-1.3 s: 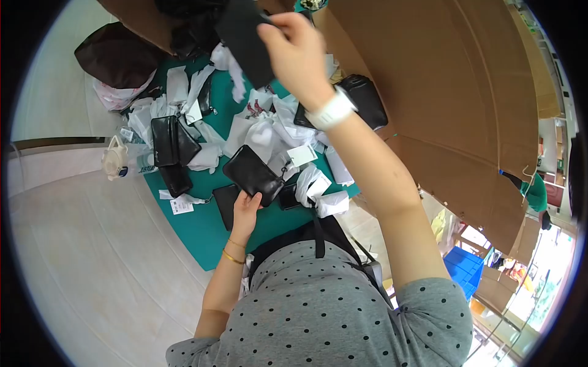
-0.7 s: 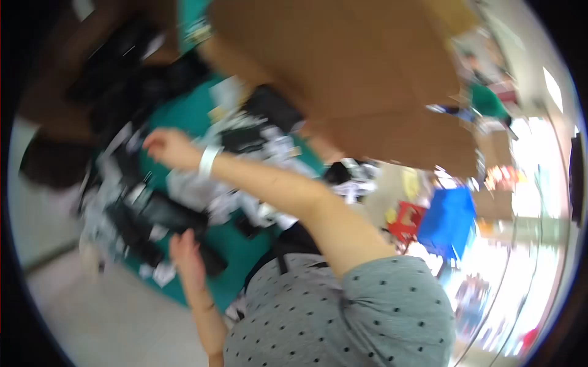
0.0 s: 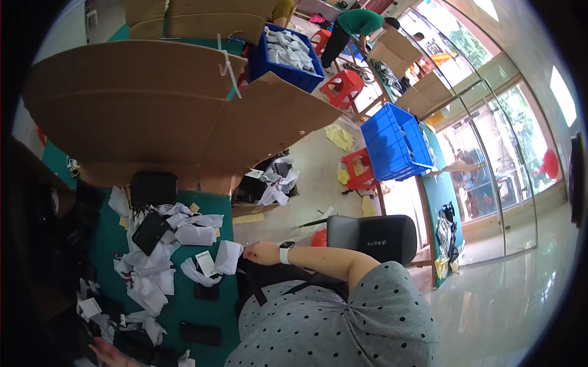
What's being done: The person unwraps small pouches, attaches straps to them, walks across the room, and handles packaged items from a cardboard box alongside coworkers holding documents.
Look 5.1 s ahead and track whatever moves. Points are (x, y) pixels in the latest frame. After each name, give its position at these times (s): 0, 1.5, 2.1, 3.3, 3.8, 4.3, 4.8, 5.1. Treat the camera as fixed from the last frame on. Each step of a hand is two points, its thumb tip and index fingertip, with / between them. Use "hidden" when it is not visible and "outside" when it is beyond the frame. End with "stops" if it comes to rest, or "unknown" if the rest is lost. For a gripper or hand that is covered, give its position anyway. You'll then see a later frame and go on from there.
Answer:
flat black wallet with wrapped strap: (150, 232) (155, 219) (61, 250) hidden hidden hidden hidden hidden
long black zip wallet: (200, 333) (200, 333) (200, 333) (195, 335) (225, 339) (242, 330) (223, 340) (212, 341)
left hand: (89, 343)/(87, 338) (194, 305)/(192, 303) (204, 307)/(200, 304) (184, 352)/(180, 352) (213, 336)/(199, 339) (221, 333)/(213, 331) (180, 341)/(181, 339) (170, 343)/(171, 341)
right hand: (249, 258)/(247, 257) (152, 223)/(150, 215) (60, 282)/(58, 275) (184, 334)/(178, 331) (204, 349)/(203, 344) (209, 329)/(218, 324) (126, 283)/(130, 279) (128, 280)/(134, 275)

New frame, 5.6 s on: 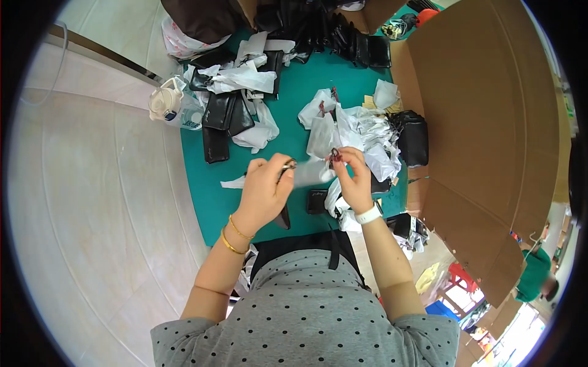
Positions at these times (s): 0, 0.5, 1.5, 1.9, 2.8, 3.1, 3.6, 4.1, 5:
long black zip wallet: (282, 216) (322, 267) (422, 267) hidden hidden hidden hidden hidden hidden
tissue-wrapped charm with red loop: (312, 172) (337, 210) (433, 258) (422, 251) (407, 241) (408, 249) (416, 255) hidden hidden
left hand: (289, 172)/(287, 169) (339, 223)/(333, 222) (383, 256)/(390, 248) (395, 263)/(399, 255) (402, 282)/(402, 274) (413, 282)/(414, 275) (372, 282)/(376, 273) (304, 278)/(305, 267) (317, 263)/(318, 252)
right hand: (337, 162)/(334, 159) (349, 220)/(353, 219) (428, 278)/(429, 278) (433, 255)/(433, 255) (410, 244)/(419, 241) (415, 253)/(416, 251) (409, 263)/(407, 260) (394, 187)/(407, 187) (360, 219)/(365, 221)

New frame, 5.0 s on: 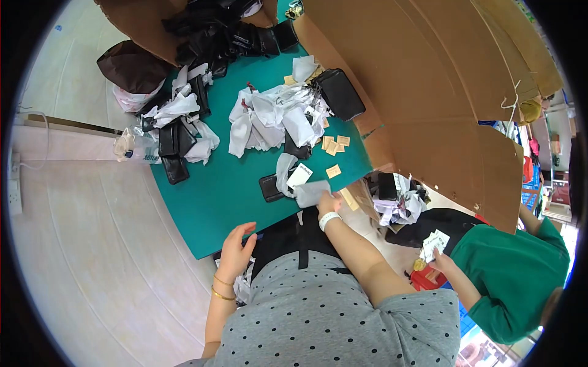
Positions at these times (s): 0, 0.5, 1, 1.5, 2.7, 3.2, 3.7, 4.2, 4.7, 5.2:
small black pouch with tag: (272, 187) (272, 187) (261, 182) (270, 169) (269, 174) (287, 183) (316, 231) (349, 240) (370, 240) (387, 239)
white tissue-wrapped square pouch: (311, 193) (287, 177) (277, 164) (252, 145) (266, 148) (283, 152) (352, 186) (357, 203) (378, 202) (382, 210)
left hand: (254, 236)/(253, 226) (247, 249)/(245, 239) (242, 250)/(239, 239) (259, 181)/(244, 168) (257, 201)/(247, 194) (254, 198)/(246, 185) (308, 213)/(318, 211) (329, 215)/(339, 214) (353, 215)/(359, 216) (353, 219)/(363, 222)
right hand: (324, 192)/(333, 194) (302, 170)/(317, 161) (285, 163)/(285, 163) (274, 140)/(267, 140) (301, 143)/(283, 138) (315, 153)/(298, 142) (370, 189)/(356, 174) (373, 210)/(355, 209) (372, 245)/(375, 230) (394, 243)/(395, 229)

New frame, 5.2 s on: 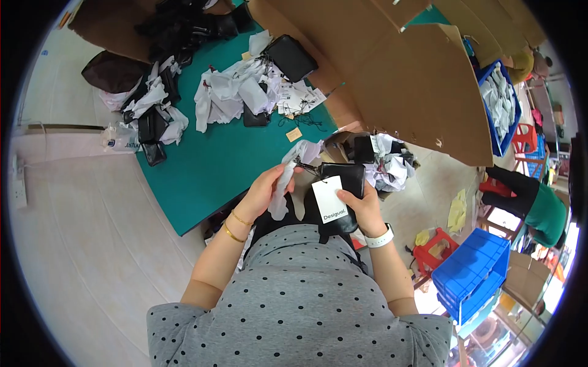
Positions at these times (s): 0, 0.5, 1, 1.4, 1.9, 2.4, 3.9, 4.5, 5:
small black pouch with tag: (339, 195) (338, 198) (317, 170) (241, 143) (195, 134) (197, 137) (179, 167) (183, 168) (186, 168)
white tissue-wrapped square pouch: (304, 151) (320, 136) (253, 110) (184, 106) (153, 123) (149, 130) (186, 150) (197, 159) (201, 152)
left hand: (283, 168)/(298, 172) (301, 166)/(317, 163) (260, 153)/(267, 141) (192, 147)/(199, 132) (160, 149)/(165, 131) (166, 149)/(165, 135) (181, 169)/(179, 158) (184, 166)/(183, 155) (190, 154)/(191, 148)
right hand: (337, 194)/(340, 180) (337, 202)/(334, 182) (317, 169)/(317, 153) (247, 145)/(251, 126) (207, 141)/(207, 129) (212, 143)/(213, 137) (184, 165)/(191, 157) (189, 159)/(196, 157) (189, 148)/(195, 149)

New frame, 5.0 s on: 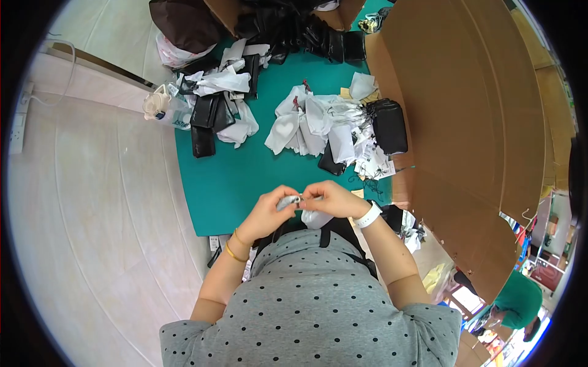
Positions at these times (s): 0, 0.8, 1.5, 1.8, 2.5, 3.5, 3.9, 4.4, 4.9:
small black pouch with tag: (288, 223) (283, 228) (281, 228) (273, 230) (272, 229) (264, 228) (245, 226) (237, 213) (242, 196)
white tissue-wrapped square pouch: (316, 217) (321, 221) (320, 220) (312, 224) (307, 227) (318, 202) (294, 170) (326, 65) (328, 67)
left hand: (294, 207)/(296, 200) (291, 204)/(294, 198) (290, 200)/(297, 198) (286, 202)/(294, 200) (281, 197)/(281, 197) (257, 195)/(266, 193) (232, 196)/(243, 190) (224, 183)/(234, 178) (232, 165)/(242, 161)
right hand: (303, 207)/(306, 208) (303, 210)/(303, 201) (305, 211)/(303, 204) (299, 210)/(298, 202) (292, 207)/(293, 205) (309, 179)/(305, 164) (302, 150)/(304, 145) (354, 70)/(356, 72) (295, 107)/(304, 105)

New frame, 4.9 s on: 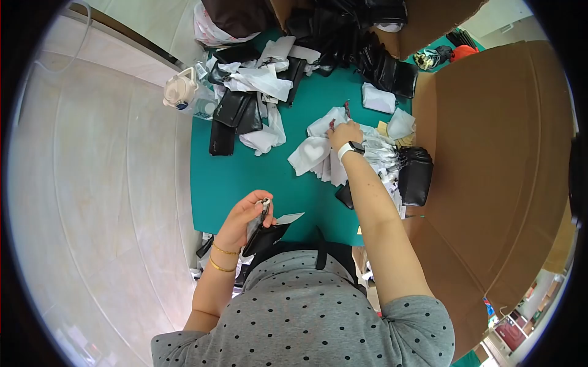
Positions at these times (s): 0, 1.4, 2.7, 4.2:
small black pouch with tag: (266, 239) (276, 274) (287, 274) (291, 229)
tissue-wrapped charm with red loop: (340, 147) (323, 238) (326, 236) (323, 233)
left hand: (261, 204)/(271, 199) (284, 239)/(300, 231) (290, 250)/(292, 238) (269, 233)/(278, 229)
right hand: (332, 132)/(340, 132) (324, 227)/(321, 217) (333, 229)/(331, 216) (330, 226)/(324, 217)

